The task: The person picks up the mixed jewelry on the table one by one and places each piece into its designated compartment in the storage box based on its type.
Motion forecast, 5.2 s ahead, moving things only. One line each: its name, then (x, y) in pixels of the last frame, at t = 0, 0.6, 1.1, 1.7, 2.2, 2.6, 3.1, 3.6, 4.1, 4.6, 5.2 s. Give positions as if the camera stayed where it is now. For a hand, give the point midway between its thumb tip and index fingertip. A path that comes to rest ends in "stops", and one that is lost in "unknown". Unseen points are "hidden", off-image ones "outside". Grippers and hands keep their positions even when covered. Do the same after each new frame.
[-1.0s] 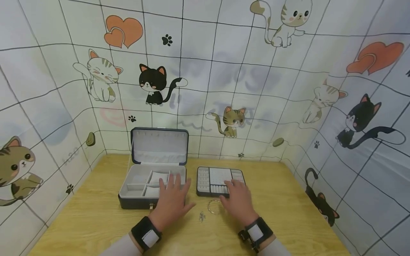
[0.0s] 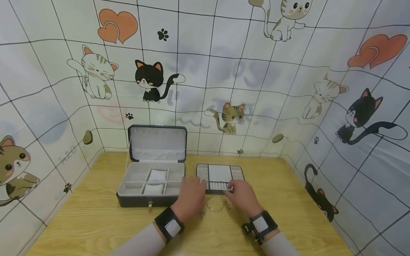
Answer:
right hand: (229, 192) (231, 193) (237, 189) (237, 191) (233, 195) (232, 198) (241, 200) (242, 201) (243, 202) (242, 199) (240, 197)

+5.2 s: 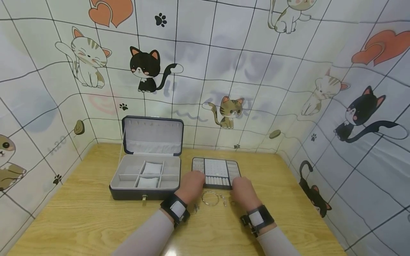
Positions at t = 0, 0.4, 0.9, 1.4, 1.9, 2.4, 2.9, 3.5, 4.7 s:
right hand: (236, 192) (230, 192) (229, 187) (226, 177) (224, 179) stops

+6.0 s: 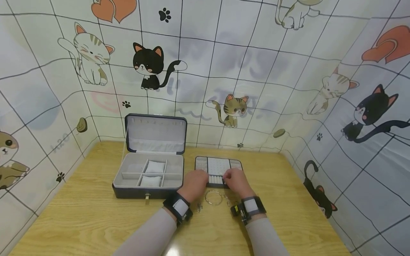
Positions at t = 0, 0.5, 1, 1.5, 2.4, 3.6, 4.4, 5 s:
right hand: (226, 180) (227, 180) (226, 180) (226, 180) (230, 180) (235, 186) (239, 200) (239, 203)

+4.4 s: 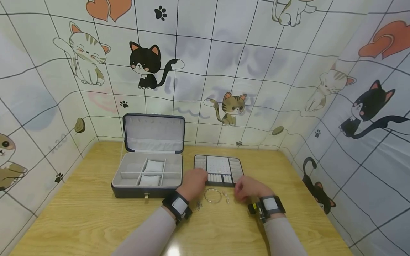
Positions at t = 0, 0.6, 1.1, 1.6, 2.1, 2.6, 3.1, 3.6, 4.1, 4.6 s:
thin silver ring: (236, 201) (235, 200) (234, 199) (233, 197) (230, 195) (228, 188) (227, 181) (226, 178) stops
right hand: (239, 198) (238, 201) (239, 202) (238, 201) (236, 198) (232, 191) (230, 184) (230, 179) stops

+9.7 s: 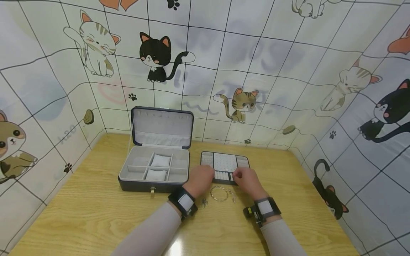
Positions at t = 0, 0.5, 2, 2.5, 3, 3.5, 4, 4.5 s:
right hand: (236, 178) (236, 178) (234, 179) (233, 189) stops

